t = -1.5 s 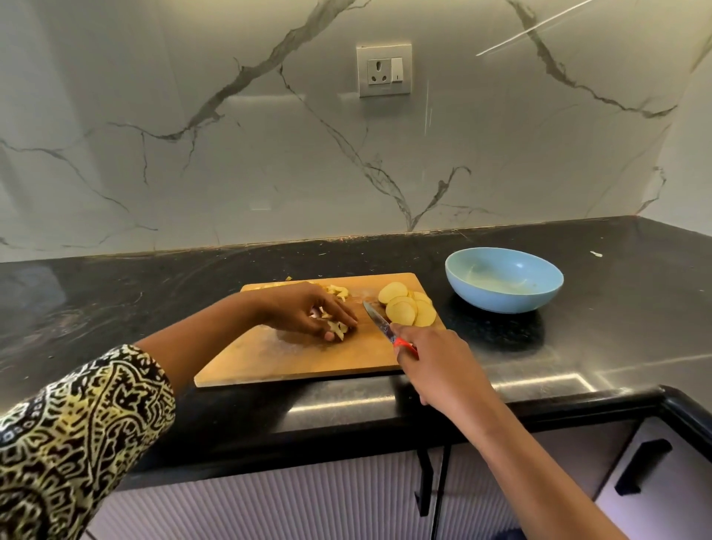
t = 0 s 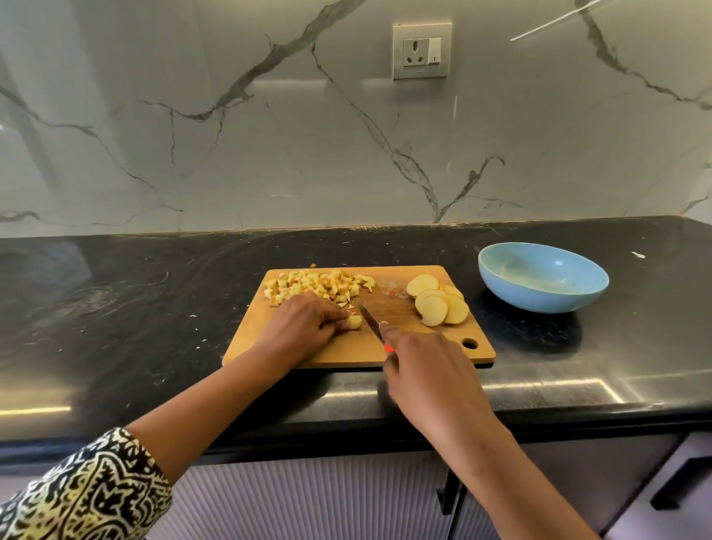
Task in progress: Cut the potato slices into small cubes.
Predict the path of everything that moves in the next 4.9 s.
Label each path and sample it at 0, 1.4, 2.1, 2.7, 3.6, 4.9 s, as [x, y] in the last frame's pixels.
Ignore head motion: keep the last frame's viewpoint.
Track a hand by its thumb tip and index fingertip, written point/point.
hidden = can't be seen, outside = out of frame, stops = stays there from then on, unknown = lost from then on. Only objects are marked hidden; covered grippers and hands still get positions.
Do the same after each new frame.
red-handled knife: [385, 342] [389, 312] [385, 315] [404, 300] [423, 301] [469, 289]
pile of diced potato: [317, 286] [328, 288] [339, 288] [330, 288] [332, 285] [313, 286]
left hand: [348, 321]/[350, 306] [313, 291]/[323, 267] [339, 303]/[339, 275] [325, 271]/[332, 254] [320, 319]/[345, 306] [407, 255]/[408, 247]
right hand: [382, 335]/[372, 297] [394, 319]/[381, 292] [394, 360]/[375, 321] [412, 316]/[397, 284] [424, 312]/[417, 277] [467, 301]/[469, 269]

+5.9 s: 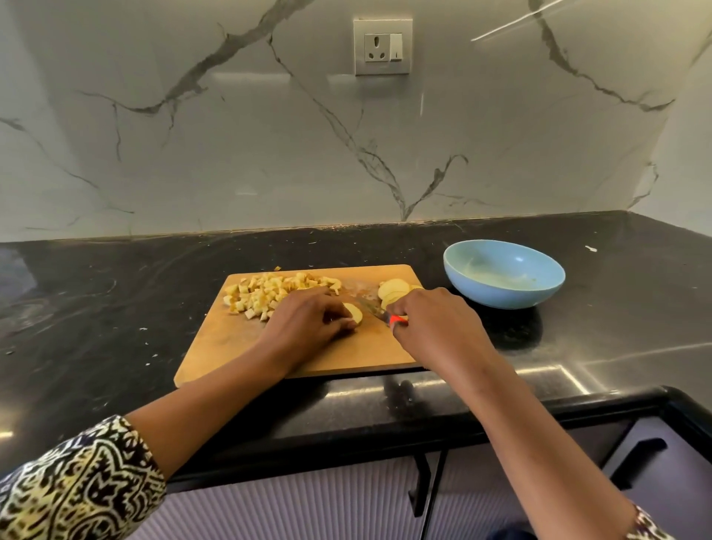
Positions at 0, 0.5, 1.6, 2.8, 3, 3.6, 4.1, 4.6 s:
red-handled knife: [389, 318] [372, 313] [368, 319] [375, 351] [389, 355] [350, 333] [408, 359] [421, 363]
left hand: [354, 320]/[351, 309] [341, 326]/[347, 318] [336, 332]/[345, 319] [330, 331]/[341, 318] [330, 329]/[341, 318] [325, 327]/[339, 320] [323, 319]/[334, 310] [335, 320]/[360, 308]
right hand: [395, 311]/[384, 305] [376, 308]/[367, 303] [370, 314]/[363, 309] [378, 346]/[370, 348] [390, 347]/[372, 339] [347, 330]/[341, 323] [408, 359]/[401, 357] [420, 359]/[408, 349]

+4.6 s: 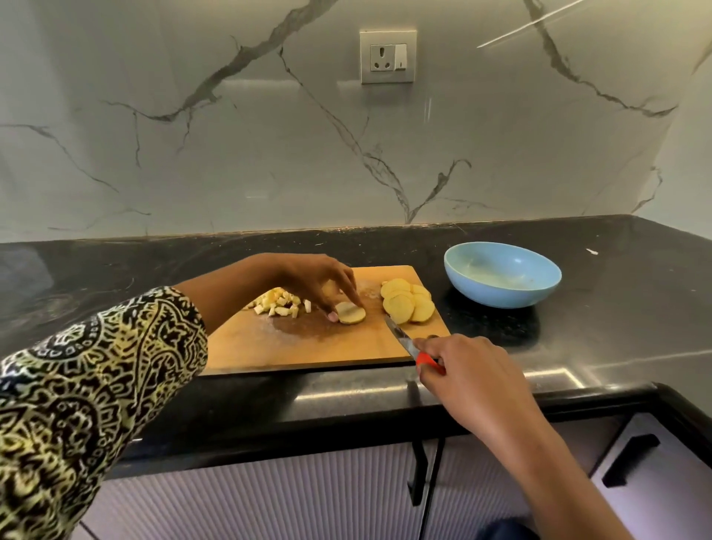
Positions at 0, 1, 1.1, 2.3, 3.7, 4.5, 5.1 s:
red-handled knife: [418, 355] [390, 333] [391, 331] [361, 331] [402, 300] [412, 298] [436, 294]
left hand: [339, 317]/[363, 305] [356, 323]/[341, 302] [352, 320]/[342, 303] [347, 321]/[338, 310] [339, 303]/[339, 284] [345, 294]/[350, 288] [373, 307]/[379, 294]
right hand: [417, 351]/[407, 343] [398, 326]/[379, 319] [397, 323]/[376, 306] [354, 331]/[348, 322] [401, 306]/[400, 277] [412, 298]/[412, 277] [435, 294]/[439, 274]

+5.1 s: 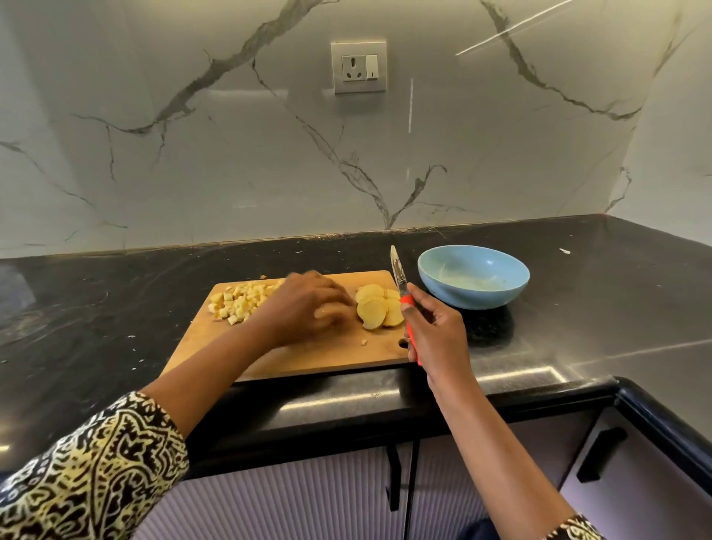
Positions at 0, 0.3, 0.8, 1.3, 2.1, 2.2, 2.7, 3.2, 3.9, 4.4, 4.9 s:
red-handled knife: [406, 298] [406, 299] [412, 298] [408, 298] [368, 339] [366, 338] [392, 355] [371, 343] [363, 360] [411, 352] [372, 351]
potato slice: [370, 313] [370, 313] [370, 311] [353, 318] [332, 334] [332, 333] [333, 332] [334, 333] [334, 335] [336, 333] [321, 336]
left hand: [345, 313]/[352, 300] [339, 327]/[348, 323] [370, 320]/[382, 284] [348, 309]/[352, 301] [319, 348]/[335, 337] [319, 348]/[336, 338] [318, 346]/[335, 337] [318, 346]/[328, 338] [317, 349]/[328, 339] [333, 336]/[358, 316] [312, 317]/[312, 307]
right hand: [404, 298]/[408, 278] [404, 299]/[408, 279] [409, 297]/[413, 280] [404, 298]/[409, 279] [368, 327]/[347, 308] [365, 326]/[343, 308] [392, 348]/[363, 335] [371, 336]/[349, 314] [359, 352]/[338, 325] [413, 345]/[391, 323] [369, 345]/[354, 328]

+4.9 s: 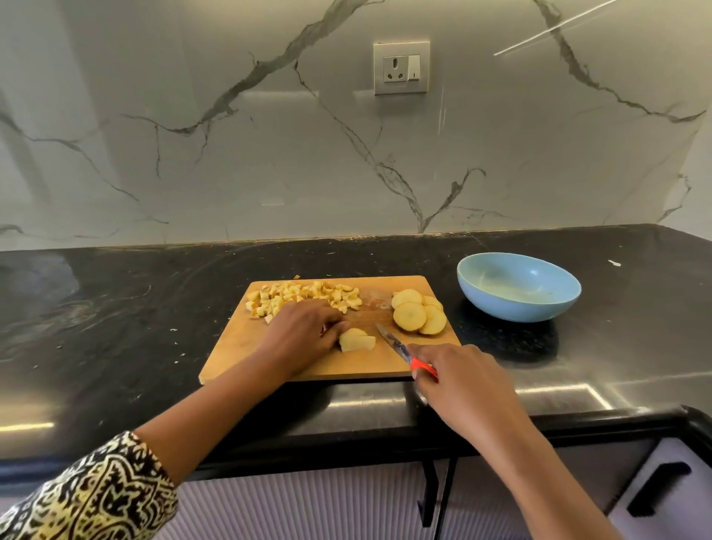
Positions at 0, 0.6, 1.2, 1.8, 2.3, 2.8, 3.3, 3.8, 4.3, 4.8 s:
red-handled knife: [413, 361] [370, 341] [375, 355] [370, 362] [376, 374] [356, 353] [409, 321] [411, 317] [412, 318] [418, 315]
potato slice: [357, 341] [352, 332] [349, 332] [348, 331] [352, 333] [351, 331] [352, 332] [343, 327] hidden hidden
left hand: [350, 321]/[348, 310] [349, 326]/[350, 313] [354, 334]/[353, 316] [349, 332]/[347, 322] [349, 334]/[346, 320] [340, 333]/[337, 326] [344, 334]/[347, 311] [340, 309]/[352, 303] [341, 317]/[354, 312] [336, 307]/[343, 296]
right hand: [411, 354]/[393, 335] [364, 331]/[363, 328] [370, 344]/[364, 307] [364, 351]/[361, 311] [374, 362]/[364, 325] [356, 356]/[348, 330] [409, 331]/[402, 298] [409, 321]/[408, 292] [410, 322]/[411, 294] [416, 319]/[418, 293]

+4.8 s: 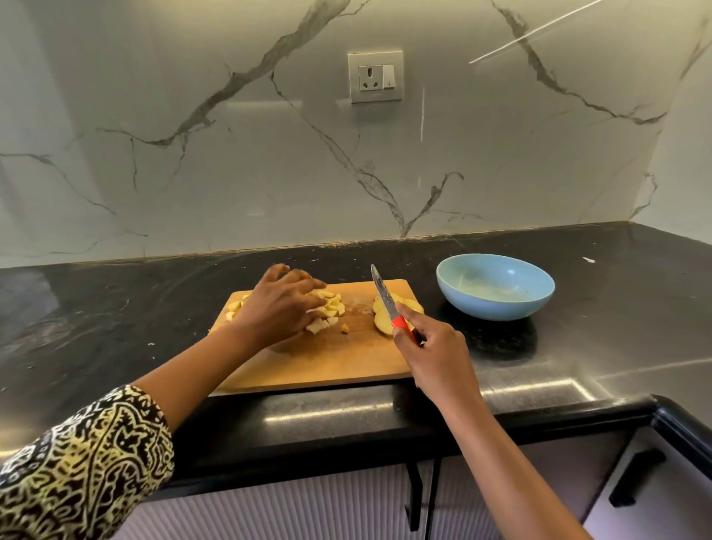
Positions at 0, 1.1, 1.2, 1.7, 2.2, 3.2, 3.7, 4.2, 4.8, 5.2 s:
red-handled knife: [397, 318] [446, 303] [445, 305] [443, 304] [432, 310] [382, 348] [398, 367] [371, 346] [389, 377] [404, 352]
pile of diced potato: [291, 306] [268, 311] stops
potato slice: [389, 320] [389, 320] [390, 319] [362, 291] [327, 345] [346, 337] stops
left hand: [318, 314]/[325, 303] [374, 311]/[379, 283] [398, 330]/[400, 292] [377, 306]/[377, 271] [334, 359]/[341, 327] [340, 346]/[344, 327] [345, 346]/[345, 329] [339, 343]/[340, 327] stops
right hand: [395, 323]/[397, 297] [443, 303]/[442, 290] [442, 305]/[441, 291] [440, 304]/[441, 289] [428, 314]/[435, 289] [388, 343]/[369, 329] [405, 357]/[389, 353] [375, 340]/[355, 326] [393, 367]/[374, 355] [408, 348]/[385, 331]

